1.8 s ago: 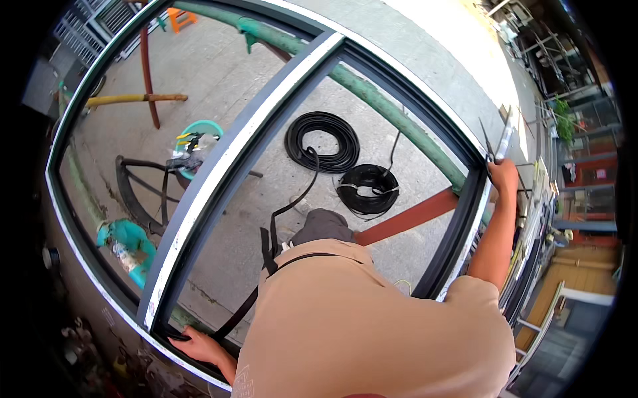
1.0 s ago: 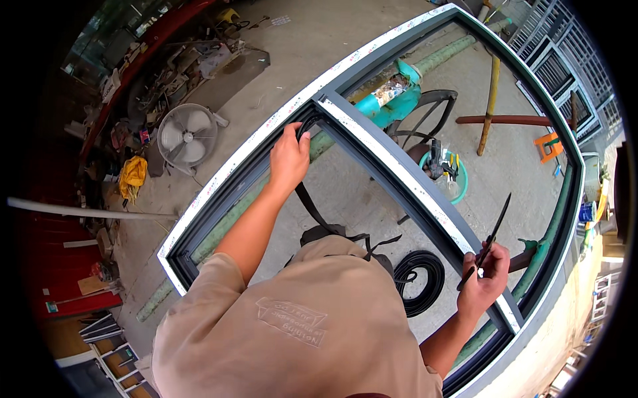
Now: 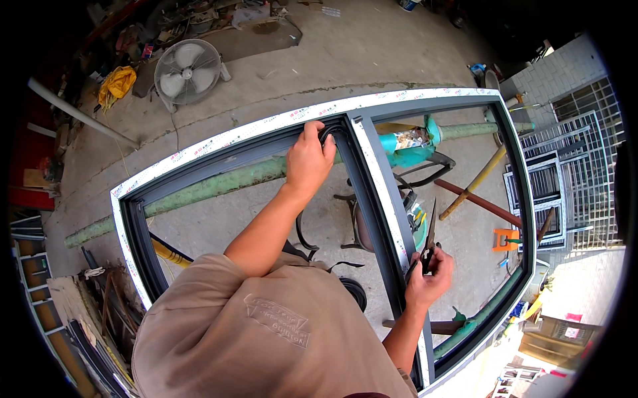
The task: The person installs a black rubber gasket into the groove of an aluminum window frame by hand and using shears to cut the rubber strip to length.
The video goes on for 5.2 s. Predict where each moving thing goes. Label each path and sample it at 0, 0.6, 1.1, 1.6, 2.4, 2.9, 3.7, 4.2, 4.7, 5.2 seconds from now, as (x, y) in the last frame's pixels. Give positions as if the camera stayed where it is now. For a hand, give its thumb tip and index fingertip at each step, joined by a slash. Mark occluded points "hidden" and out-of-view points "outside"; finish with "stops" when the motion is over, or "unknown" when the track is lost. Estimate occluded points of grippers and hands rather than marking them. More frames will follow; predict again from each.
black-handled shears: (429, 251) (427, 252) (424, 252) (424, 248) (428, 249) (429, 247) (436, 255) (332, 246) (317, 248) (316, 249)
black rubber gasket strip: (327, 131) (329, 127) (330, 125) (330, 122) (331, 124) (331, 122) (323, 135) (313, 172) (317, 178) (318, 179)
left hand: (329, 136)/(320, 128) (333, 129)/(324, 123) (333, 127)/(321, 124) (333, 125)/(322, 123) (334, 127)/(323, 124) (336, 126)/(323, 123) (325, 138)/(316, 134) (311, 183)/(304, 178) (313, 193)/(308, 185) (312, 198)/(310, 186)
right hand: (416, 257)/(431, 252) (415, 259)/(430, 252) (414, 259)/(428, 252) (412, 257)/(427, 252) (415, 255)/(429, 251) (416, 256)/(430, 250) (418, 262)/(434, 257) (323, 256)/(329, 258) (308, 255)/(316, 263) (307, 253)/(316, 260)

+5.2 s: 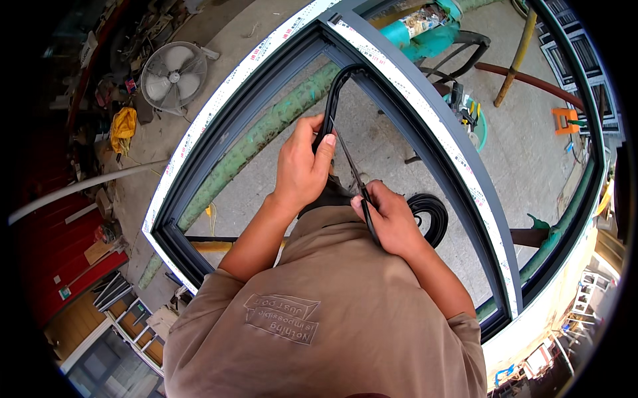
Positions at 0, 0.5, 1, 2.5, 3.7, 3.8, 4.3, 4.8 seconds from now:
black-handled shears: (363, 191) (364, 191) (366, 193) (381, 151) (380, 151) (379, 151) (384, 168) (343, 85)
black rubber gasket strip: (330, 111) (331, 111) (333, 112) (312, 96) stops
left hand: (332, 136)/(326, 123) (329, 137)/(327, 124) (328, 136)/(328, 126) (297, 109)/(317, 88) (303, 110)/(319, 92) (302, 111)/(318, 94) (303, 110)/(316, 91) (305, 113)/(315, 89)
right hand: (352, 200)/(368, 203) (349, 200)/(369, 205) (352, 202)/(372, 204) (374, 161)/(402, 177) (376, 164)/(400, 183) (375, 167)/(402, 184) (379, 188)/(400, 187) (314, 106)/(329, 106)

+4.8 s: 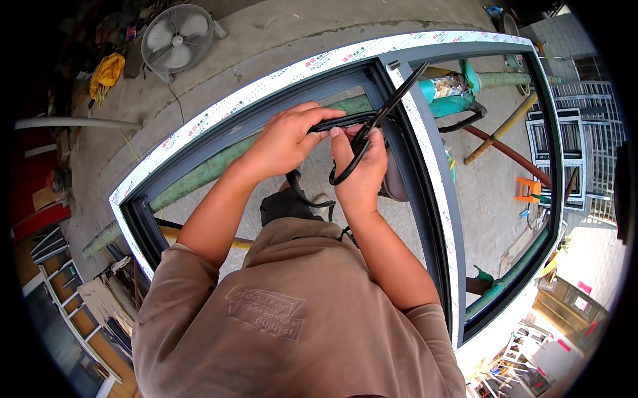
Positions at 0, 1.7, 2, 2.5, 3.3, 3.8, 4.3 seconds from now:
black-handled shears: (371, 124) (334, 101) (143, 201) (126, 217) (123, 210) stops
black rubber gasket strip: (334, 122) (332, 114) (298, 165) (397, 106) (353, 103) (355, 90) (358, 86)
left hand: (324, 135)/(340, 115) (335, 123)/(342, 99) (351, 125)/(359, 98) (368, 131)/(380, 104) (344, 118)/(342, 100) (345, 98)/(339, 86) (356, 94)/(347, 83)
right hand: (334, 131)/(346, 136) (367, 121)/(373, 87) (187, 174)/(167, 154) (143, 191)/(133, 185) (399, 123)/(440, 76) (385, 126)/(423, 82) (385, 114)/(421, 91)

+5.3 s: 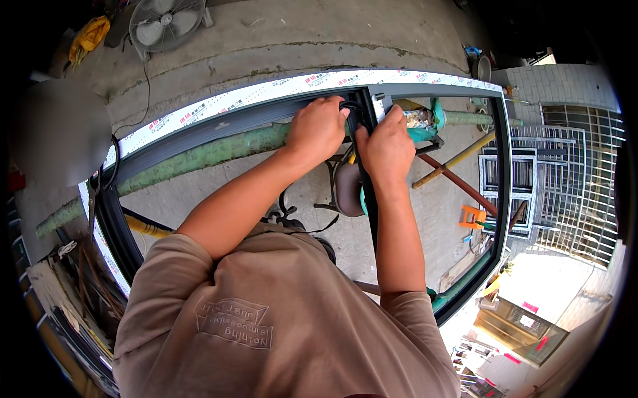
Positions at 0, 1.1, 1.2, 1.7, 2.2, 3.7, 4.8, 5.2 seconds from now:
black rubber gasket strip: (348, 104) (351, 100) (350, 101) (319, 130) (331, 100) (341, 98) stops
left hand: (345, 112)/(337, 102) (348, 109)/(340, 102) (348, 109)/(339, 101) (313, 153)/(307, 127) (322, 111)/(322, 97) (327, 108)/(333, 94) (330, 104)/(333, 92) (331, 103)/(334, 93)
right hand: (362, 127)/(394, 111) (356, 113)/(387, 108) (356, 113)/(386, 109) (353, 116)/(383, 109) (351, 112)/(382, 108) stops

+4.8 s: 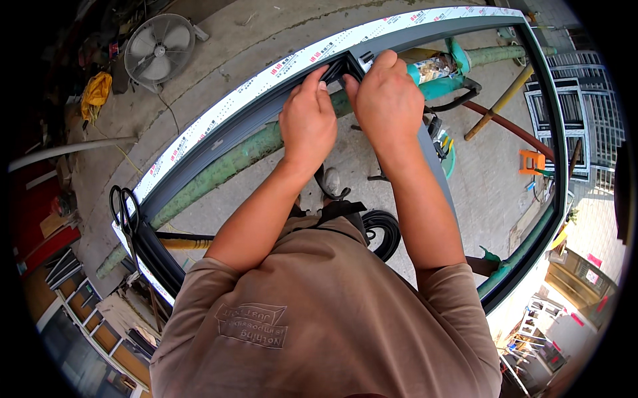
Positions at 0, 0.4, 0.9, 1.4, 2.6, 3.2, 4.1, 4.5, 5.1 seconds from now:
black rubber gasket strip: (334, 73) (335, 71) (341, 70) (343, 70) (338, 70) (318, 133) (294, 109) (279, 138) (311, 79)
left hand: (321, 84)/(322, 69) (322, 82)/(324, 70) (332, 84)/(332, 70) (332, 83)/(334, 68) (330, 82)/(332, 68) (315, 78)/(317, 64) (299, 98)/(297, 76) (313, 64)/(303, 39) (319, 63)/(296, 45)
right hand: (348, 80)/(383, 73) (351, 80)/(385, 70) (352, 75)/(388, 67) (358, 82)/(391, 64) (383, 122)/(408, 68) (313, 147)/(323, 125) (291, 126)/(283, 142) (285, 90)/(262, 114) (300, 79)/(297, 80)

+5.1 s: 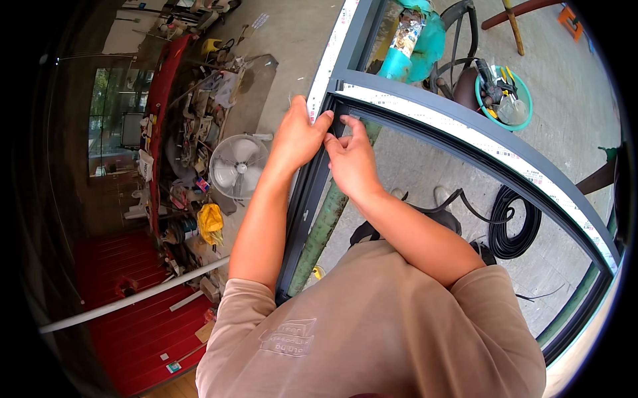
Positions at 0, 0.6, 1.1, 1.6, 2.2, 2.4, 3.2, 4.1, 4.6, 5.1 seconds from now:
left hand: (329, 113)/(307, 113) (330, 110)/(313, 109) (329, 106)/(308, 109) (327, 105)/(303, 110) (326, 106)/(303, 109) (325, 106)/(304, 108) (323, 102)/(305, 100) (321, 104)/(303, 104) (321, 112)/(305, 108) (329, 112)/(310, 106)
right hand: (326, 135)/(330, 135) (329, 131)/(333, 119) (329, 134)/(328, 120) (326, 135)/(326, 124) (325, 131)/(327, 116) (326, 130)/(333, 110) (322, 126)/(327, 124) (323, 125)/(329, 112) (327, 124)/(332, 109) (330, 127)/(337, 115)

